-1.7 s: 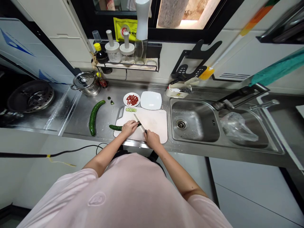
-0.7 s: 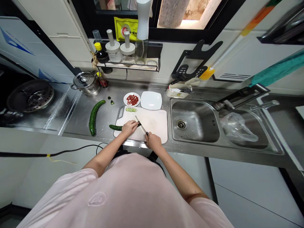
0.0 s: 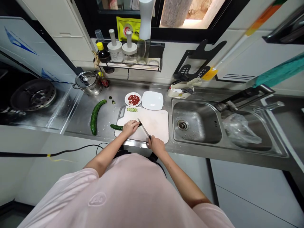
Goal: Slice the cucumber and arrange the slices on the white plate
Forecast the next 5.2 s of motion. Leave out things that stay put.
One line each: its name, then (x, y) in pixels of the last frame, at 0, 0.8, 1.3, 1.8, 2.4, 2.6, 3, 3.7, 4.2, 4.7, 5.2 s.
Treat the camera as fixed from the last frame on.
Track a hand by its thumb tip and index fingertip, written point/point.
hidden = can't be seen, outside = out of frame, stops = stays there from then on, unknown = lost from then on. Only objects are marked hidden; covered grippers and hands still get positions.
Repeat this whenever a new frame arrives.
kitchen knife with black handle: (145, 130) (143, 127) (146, 131) (143, 126) (146, 132) (146, 132) (143, 128) (145, 129) (147, 133) (148, 135) (149, 137)
right hand: (149, 139)/(152, 140) (147, 135)/(149, 136) (149, 140)/(152, 141) (146, 134)/(149, 135) (150, 140)/(152, 141) (150, 140)/(152, 141) (147, 136)/(150, 136) (149, 138)/(151, 139) (150, 141)/(153, 142) (151, 143)/(154, 144) (153, 144)/(156, 146)

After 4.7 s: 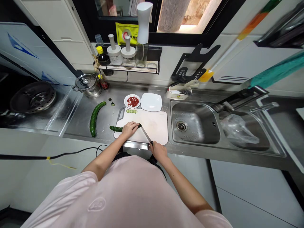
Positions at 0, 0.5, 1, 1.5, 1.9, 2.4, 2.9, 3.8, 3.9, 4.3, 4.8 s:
kitchen knife with black handle: (147, 136) (148, 138) (152, 130) (151, 132) (151, 132) (153, 131) (154, 131) (153, 130) (153, 129) (151, 127) (148, 126)
thin cucumber slice: hidden hidden (149, 124) (146, 122) (145, 125) (138, 113) stops
left hand: (137, 127)/(139, 125) (138, 127)/(139, 125) (137, 125)/(138, 122) (143, 123)/(144, 118) (145, 124)/(145, 123) (136, 113)/(137, 112) (136, 112)/(137, 111) (136, 115)/(136, 114) (136, 119)/(136, 117) (134, 124)/(135, 122) (137, 126)/(138, 124)
right hand: (151, 144)/(153, 146) (152, 146)/(155, 147) (155, 141)/(160, 142) (155, 140)/(159, 140) (157, 142)/(160, 141) (160, 142)/(163, 142) (161, 143)/(163, 142) (159, 141)/(162, 141) (159, 141)/(161, 141) (155, 137)/(157, 140) (151, 136)/(154, 138)

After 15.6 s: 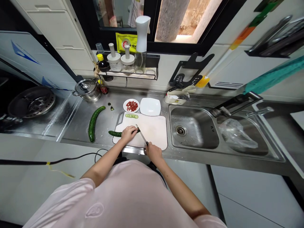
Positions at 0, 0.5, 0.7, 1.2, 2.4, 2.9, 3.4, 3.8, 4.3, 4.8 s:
kitchen knife with black handle: (143, 136) (144, 138) (144, 139) (145, 140) (148, 136) (149, 137) (152, 136) stops
thin cucumber slice: hidden hidden hidden hidden (142, 128) (143, 129) (140, 121) (138, 117) stops
left hand: (137, 131)/(138, 130) (137, 131)/(138, 130) (137, 131)/(138, 130) (137, 131)/(138, 130) (135, 125)/(135, 122) (142, 130)/(144, 127) (140, 122)/(139, 121) (136, 118)/(137, 117) stops
right hand: (147, 146)/(149, 147) (148, 148)/(150, 149) (149, 149)/(151, 150) (149, 151)/(152, 152) (155, 147)/(158, 147) (156, 148)/(158, 147) (160, 149)/(162, 148) stops

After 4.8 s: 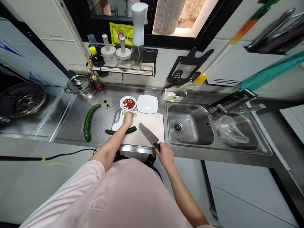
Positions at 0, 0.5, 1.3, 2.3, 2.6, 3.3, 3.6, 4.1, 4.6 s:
kitchen knife with black handle: (150, 135) (149, 134) (142, 131) (141, 133) (142, 134) (144, 138) (142, 136) (141, 134) (143, 137)
left hand: (133, 116)/(135, 114) (133, 116)/(134, 114) (133, 128)/(134, 127) stops
right hand: (157, 147)/(159, 147) (156, 146)/(158, 146) (147, 142)/(150, 143) (146, 143)/(149, 144) (146, 144)/(149, 145) (148, 147)/(151, 148) (147, 146)/(150, 147) (145, 143)/(148, 144) (147, 146)/(150, 147)

